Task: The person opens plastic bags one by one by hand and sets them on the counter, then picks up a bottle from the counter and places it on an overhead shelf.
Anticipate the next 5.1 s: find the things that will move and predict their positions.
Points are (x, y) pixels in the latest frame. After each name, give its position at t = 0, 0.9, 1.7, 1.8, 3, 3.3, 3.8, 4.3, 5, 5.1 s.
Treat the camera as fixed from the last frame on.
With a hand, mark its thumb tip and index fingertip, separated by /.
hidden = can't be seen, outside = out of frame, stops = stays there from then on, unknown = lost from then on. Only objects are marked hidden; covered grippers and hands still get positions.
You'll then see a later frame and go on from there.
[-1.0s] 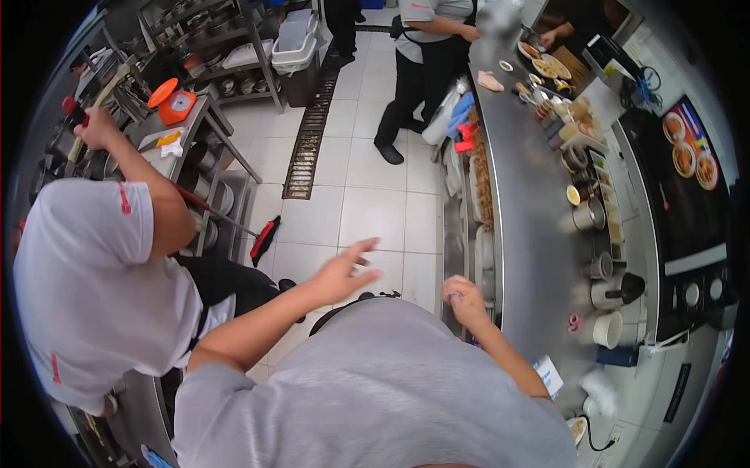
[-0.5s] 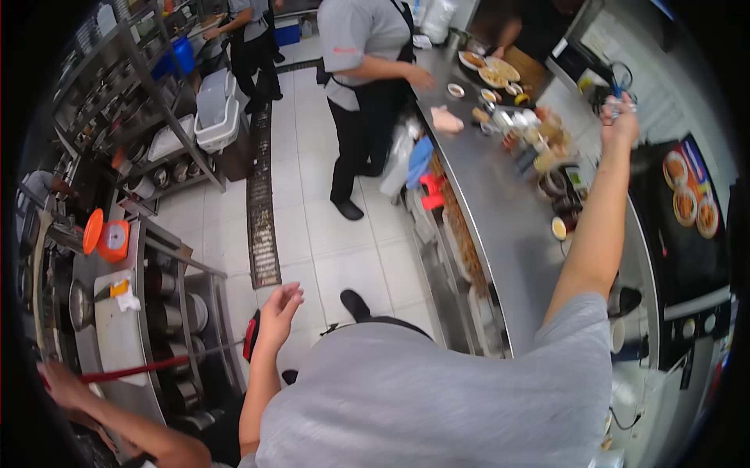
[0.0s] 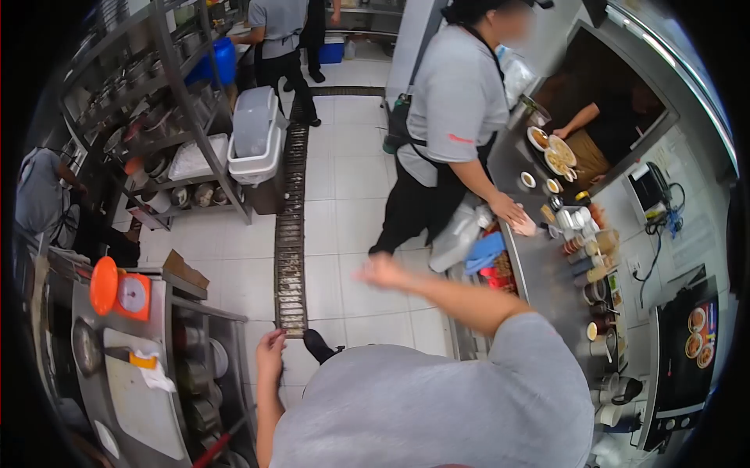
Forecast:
small crumpled plastic scrap: (364, 269) (250, 161) hidden hidden hidden hidden hidden hidden hidden hidden
left hand: (282, 339)/(281, 334) (252, 162)/(252, 159) (301, 172)/(311, 174) (298, 175)/(309, 177) (199, 169)/(139, 164) outside unknown
right hand: (361, 272)/(376, 279) (313, 156)/(314, 162) (273, 234)/(274, 239) (270, 237)/(271, 241) (250, 314)/(245, 315) (351, 422)/(350, 422) (330, 440)/(326, 439) outside outside outside

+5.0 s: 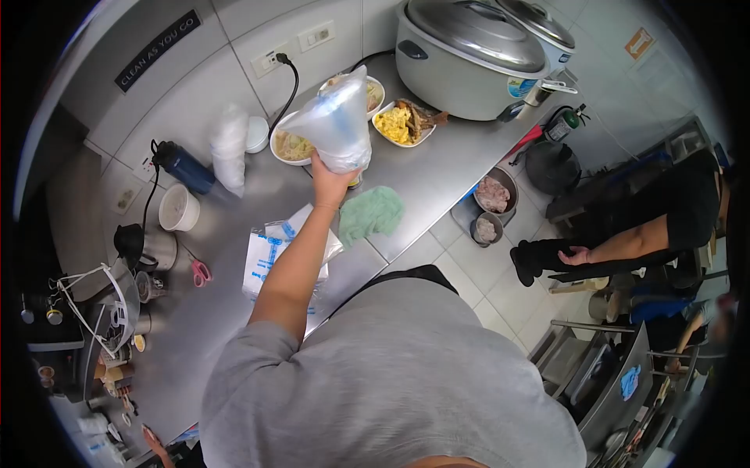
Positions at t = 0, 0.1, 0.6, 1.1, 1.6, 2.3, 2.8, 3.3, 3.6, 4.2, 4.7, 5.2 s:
clear plastic bag of stacked containers: (337, 122) (337, 124) (340, 124) (341, 92) (167, 142) (248, 204) (248, 204) (248, 204) (248, 204) (248, 204) (248, 204) hidden
dark sauce bottle with red cap and yellow label: (354, 179) (354, 179) (354, 179) (354, 179) (354, 179) (343, 155) (421, 105) hidden outside outside hidden hidden
left hand: (362, 168)/(324, 144) (361, 169)/(320, 146) (358, 173)/(327, 149) (358, 150)/(326, 115) (188, 145)/(175, 139) (362, 169)/(329, 144) (457, 143)/(413, 81) (479, 106)/(474, 97) (496, 95)/(488, 90) (508, 96)/(501, 92) (520, 160)/(520, 158) (515, 171)/(516, 168)
right hand: (457, 343)/(458, 340) (466, 337)/(469, 333) (345, 175)/(354, 138) (341, 150)/(354, 109) (297, 146)/(280, 96) (388, 215)/(381, 201) (433, 146)/(453, 92) unknown

